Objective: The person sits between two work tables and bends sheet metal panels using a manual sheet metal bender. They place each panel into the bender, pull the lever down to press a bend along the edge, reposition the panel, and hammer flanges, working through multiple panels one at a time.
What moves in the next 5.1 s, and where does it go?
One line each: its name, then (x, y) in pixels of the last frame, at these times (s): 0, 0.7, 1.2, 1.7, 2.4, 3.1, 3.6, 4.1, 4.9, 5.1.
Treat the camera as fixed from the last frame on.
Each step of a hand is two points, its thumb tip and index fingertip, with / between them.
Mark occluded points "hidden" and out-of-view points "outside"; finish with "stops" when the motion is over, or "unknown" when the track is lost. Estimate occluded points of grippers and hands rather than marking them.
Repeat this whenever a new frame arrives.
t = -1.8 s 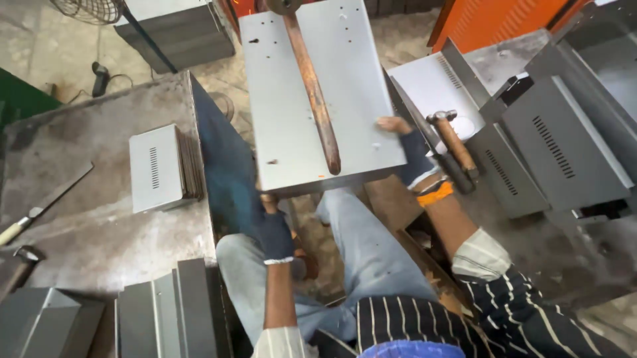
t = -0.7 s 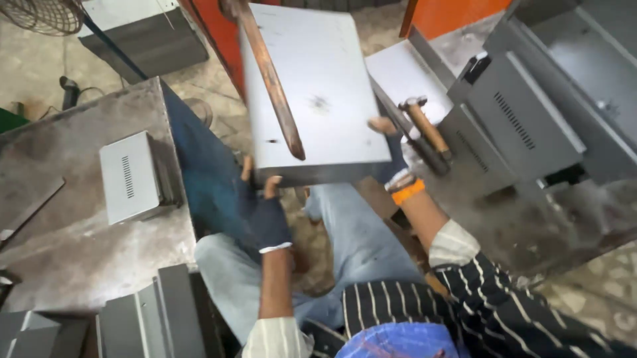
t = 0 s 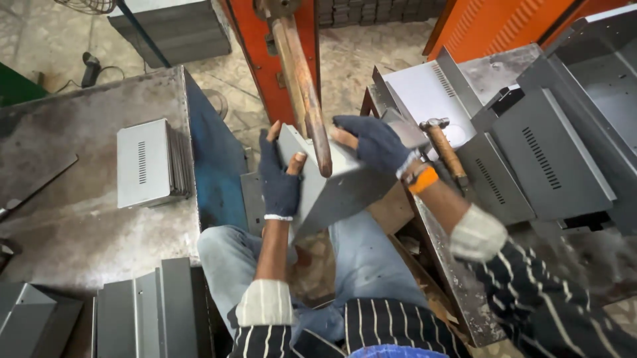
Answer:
grey sheet metal enclosure: (343, 174) (391, 119) (395, 117) (387, 115) (377, 109) (394, 121) (323, 218) (325, 231) (359, 213) (361, 216)
wooden-handled ball-peen hammer: (445, 152) (445, 152) (445, 152) (445, 152) (445, 152) (445, 152) (445, 152) (445, 152) (437, 139) (439, 146)
left hand: (302, 154)/(273, 125) (317, 179)/(294, 136) (316, 176)/(297, 137) (314, 173)/(294, 138) (276, 151)/(292, 131) (265, 155)/(304, 138) (233, 211)/(253, 205) (269, 193)/(271, 213) (289, 205)/(298, 208) (291, 206)/(296, 214)
right hand: (335, 133)/(335, 118) (328, 115)/(349, 131) (332, 118)/(354, 126) (331, 122)/(350, 128) (323, 110)/(341, 118) (336, 120)/(358, 129) (349, 181)/(356, 201) (426, 172)/(378, 174) (427, 160)/(456, 136) (427, 160)/(455, 150)

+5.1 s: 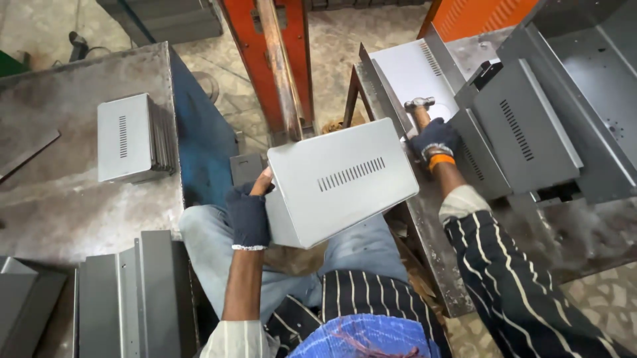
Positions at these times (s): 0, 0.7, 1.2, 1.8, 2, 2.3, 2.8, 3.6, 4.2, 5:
grey sheet metal enclosure: (338, 184) (339, 172) (340, 164) (280, 198) (259, 186) (213, 145) (189, 105) (191, 110) (202, 116) (203, 94)
wooden-handled ball-peen hammer: (423, 119) (417, 237) (349, 295) (421, 132) (420, 105) stops
left hand: (268, 174)/(274, 182) (269, 175)/(277, 179) (270, 173)/(278, 182) (283, 164)/(278, 180) (277, 150)/(272, 174) (258, 119)/(245, 132) (243, 96)/(230, 96) (247, 81)/(235, 93) (249, 90)/(238, 100) (252, 69)/(243, 68)
right hand: (411, 133)/(440, 123) (408, 231)/(411, 218) (329, 283)/(341, 252) (416, 130)/(427, 124) (414, 115)/(420, 99) (321, 157)/(317, 108) (293, 138)/(306, 84) (292, 141)/(303, 93) (297, 147)/(304, 107) (307, 87)/(305, 69)

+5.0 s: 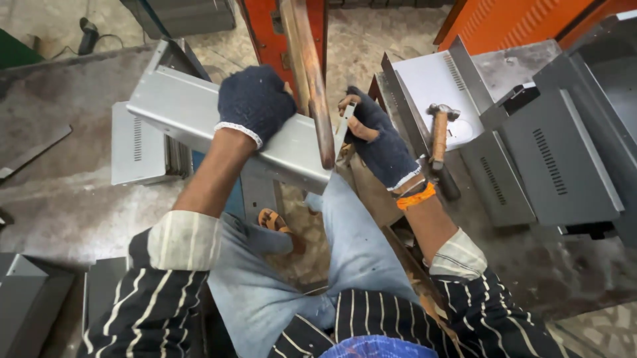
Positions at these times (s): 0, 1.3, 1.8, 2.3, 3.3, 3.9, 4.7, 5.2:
grey sheet metal enclosure: (234, 121) (299, 249) (572, 289) outside outside outside stops
grey sheet metal enclosure body: (105, 276) (105, 276) (105, 276) (105, 276) (105, 276) (105, 276) outside outside
left hand: (288, 99)/(278, 97) (343, 211)/(326, 229) outside (489, 201)/(492, 194) (564, 171)/(543, 163) (380, 197)/(377, 184) (157, 320)/(136, 306) outside
right hand: (347, 123)/(344, 102) (428, 198)/(391, 172) outside outside outside (395, 200)/(396, 193) (197, 311)/(145, 285) (168, 329)/(196, 225)

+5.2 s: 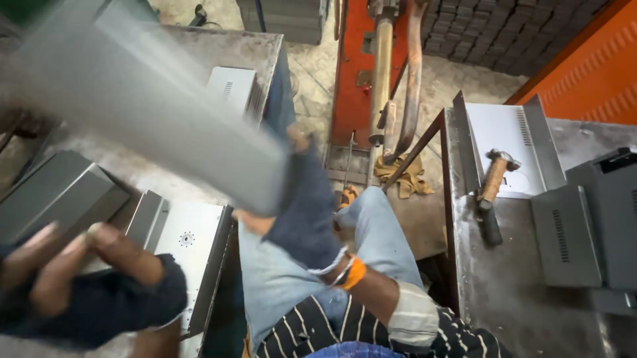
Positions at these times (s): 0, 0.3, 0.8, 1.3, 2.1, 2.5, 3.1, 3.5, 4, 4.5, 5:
grey sheet metal enclosure body: (149, 104) (396, 82) (509, 157) (438, 116) (430, 96) (439, 104) (448, 106) (446, 119) (455, 120) (492, 113) (532, 79)
small vented metal end panel: (229, 89) (229, 89) (229, 89) (229, 89) (210, 125) (220, 105) (307, 182) (334, 175) (341, 166) (350, 164) (375, 118)
left hand: (160, 192)/(120, 185) (352, 195)/(345, 179) (434, 209)/(437, 202) (313, 159)/(319, 166) (215, 142)/(210, 139) (190, 112)/(187, 102) (293, 171)/(310, 177) (319, 158)/(335, 179) (328, 148)/(351, 149) (378, 222)/(342, 159) (397, 179)/(360, 120)
right hand: (236, 212)/(293, 130) (389, 193)/(397, 177) (447, 209)/(432, 200) (397, 211)/(400, 197) (387, 212)/(393, 188) (392, 215)/(396, 189) (392, 223)/(392, 196) (397, 206)/(397, 198) (391, 216)/(394, 195) (409, 193)/(408, 186) (427, 143)/(419, 139)

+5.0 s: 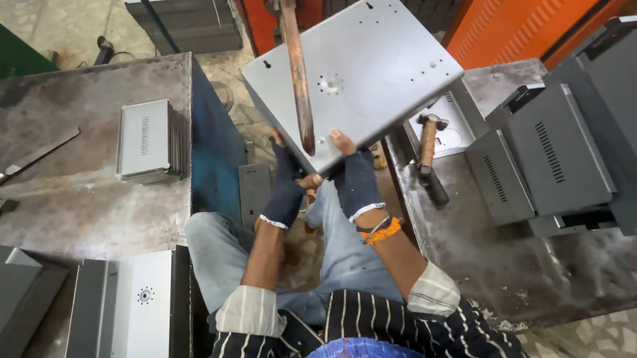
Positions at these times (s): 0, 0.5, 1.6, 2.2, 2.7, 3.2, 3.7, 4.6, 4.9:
grey sheet metal enclosure body: (350, 82) (345, 80) (342, 78) (339, 99) (321, 106) (341, 87) (349, 84) (346, 84) (334, 93)
small vented metal end panel: (279, 127) (275, 124) (269, 120) (284, 167) (317, 181) (334, 163) (341, 161) (356, 160) (337, 170)
left hand: (322, 180)/(273, 130) (322, 174)/(270, 125) (318, 175)/(268, 122) (286, 171)/(248, 140) (252, 169)/(256, 144) (278, 154)/(289, 135) (282, 154)/(291, 142) (301, 173)/(296, 149) (282, 173)/(265, 146)
right hand: (336, 138)/(331, 135) (335, 139)/(327, 132) (330, 131)/(322, 131) (347, 157)/(345, 149) (376, 134)/(373, 129) (402, 121)/(396, 111) (407, 121)/(400, 106) (411, 104)/(392, 103) (400, 128)/(398, 112)

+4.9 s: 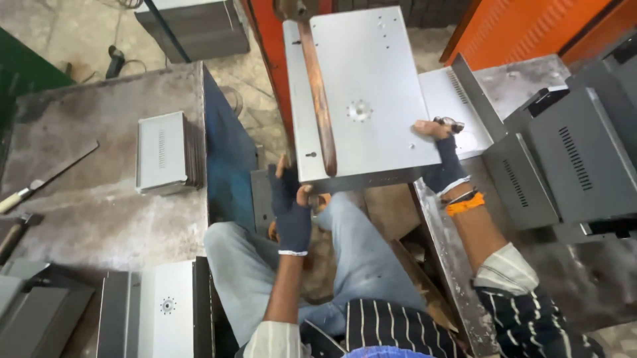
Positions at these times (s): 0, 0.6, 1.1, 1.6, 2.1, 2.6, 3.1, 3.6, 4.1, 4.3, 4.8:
wooden-handled ball-peen hammer: (451, 126) (451, 126) (451, 126) (451, 126) (451, 126) (455, 133) (415, 244) (347, 332) (314, 259) (296, 264) (311, 279)
grey sheet metal enclosure body: (358, 99) (326, 91) (312, 92) (332, 95) (354, 136) (351, 167) (342, 170) (338, 178) (326, 176) (326, 175) (342, 152)
small vented metal end panel: (366, 180) (331, 178) (312, 175) (322, 175) (311, 197) (319, 213) (315, 214) (310, 221) (307, 218) (310, 218) (316, 208)
left hand: (308, 181)/(290, 155) (272, 179)/(265, 166) (251, 178)/(250, 171) (270, 167)/(259, 158) (315, 182)/(292, 165) (316, 179)/(299, 175) (314, 180)/(296, 178) (312, 178)/(296, 178) (310, 178)/(295, 176) (312, 180)/(296, 178) (286, 192)/(300, 195)
right hand: (426, 133)/(424, 117) (394, 129)/(386, 125) (367, 131)/(357, 129) (370, 155)/(382, 135) (375, 170)/(373, 173) (447, 139)/(463, 138) (412, 205)/(410, 208) (392, 220)/(389, 208) (383, 196)/(380, 170) (384, 203)/(390, 174) (397, 222)/(401, 202)

